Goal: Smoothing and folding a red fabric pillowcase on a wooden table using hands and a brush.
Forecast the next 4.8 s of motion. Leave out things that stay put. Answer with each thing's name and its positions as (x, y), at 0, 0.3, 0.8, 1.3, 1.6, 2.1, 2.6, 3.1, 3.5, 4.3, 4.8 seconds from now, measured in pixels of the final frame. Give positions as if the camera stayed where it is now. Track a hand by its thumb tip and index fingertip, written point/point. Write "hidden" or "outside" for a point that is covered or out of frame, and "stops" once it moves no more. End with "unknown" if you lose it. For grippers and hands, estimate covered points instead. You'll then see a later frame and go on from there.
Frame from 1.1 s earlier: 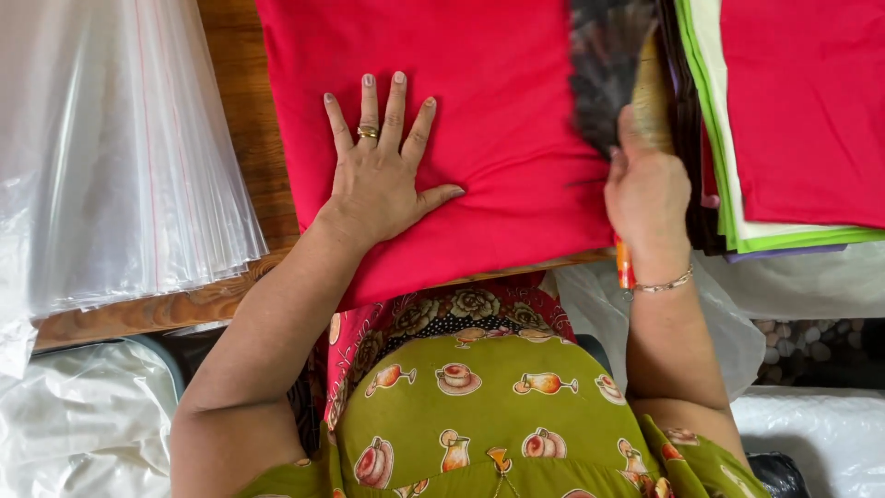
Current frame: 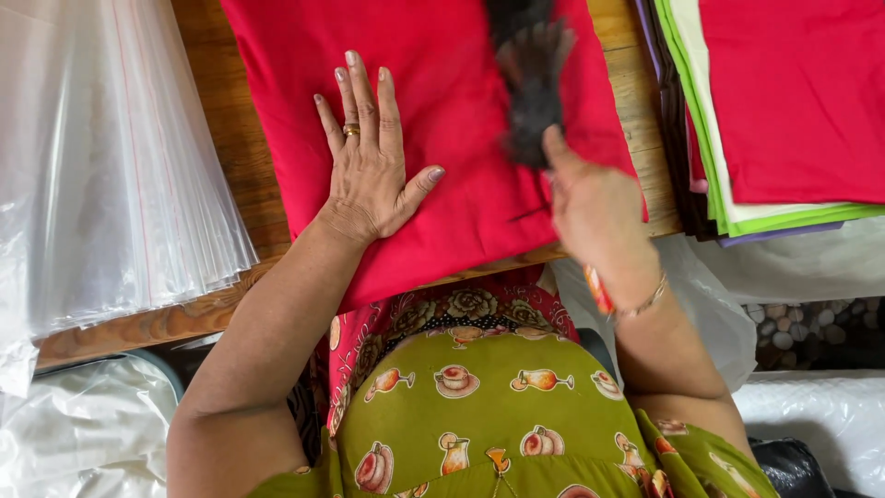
red fabric pillowcase: (436, 118) (436, 118) (436, 118) (429, 119) (398, 145) (408, 142) (454, 136) (456, 128) (469, 120) (455, 114) (422, 121)
feather duster with orange handle: (534, 97) (534, 97) (522, 72) (624, 62) (613, 62) (595, 62) stops
left hand: (444, 168)/(384, 74) (446, 172)/(384, 78) (454, 175)/(392, 79) (411, 161)/(403, 141) (368, 186)/(373, 168) (423, 183)/(370, 110) (408, 128)/(366, 66) (403, 127)/(358, 70) (407, 194)/(395, 167) (423, 191)/(401, 164) (410, 169)/(389, 122)
right hand: (551, 182)/(542, 138) (564, 181)/(550, 137) (549, 162)/(540, 118) (623, 126)/(641, 69) (608, 132)/(625, 91) (540, 109)/(537, 75) (455, 175)/(452, 117) (441, 179)/(447, 118) (432, 210)/(443, 184) (433, 231)/(435, 199) (456, 192)/(445, 155)

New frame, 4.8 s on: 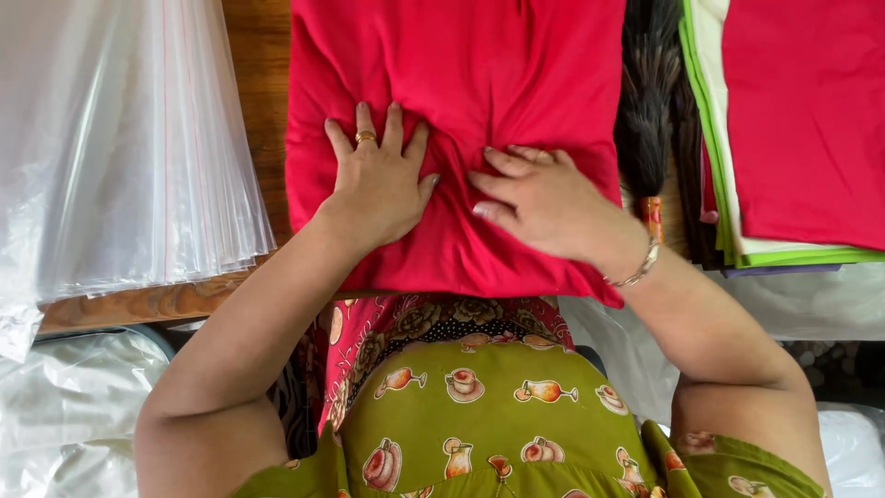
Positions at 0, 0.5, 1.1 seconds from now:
red fabric pillowcase: (456, 125) (450, 145) (495, 152)
left hand: (439, 171)/(422, 122) (436, 118)/(403, 55) (467, 145)/(451, 79)
right hand: (483, 197)/(474, 160) (594, 98)/(566, 67) (517, 152)/(543, 89)

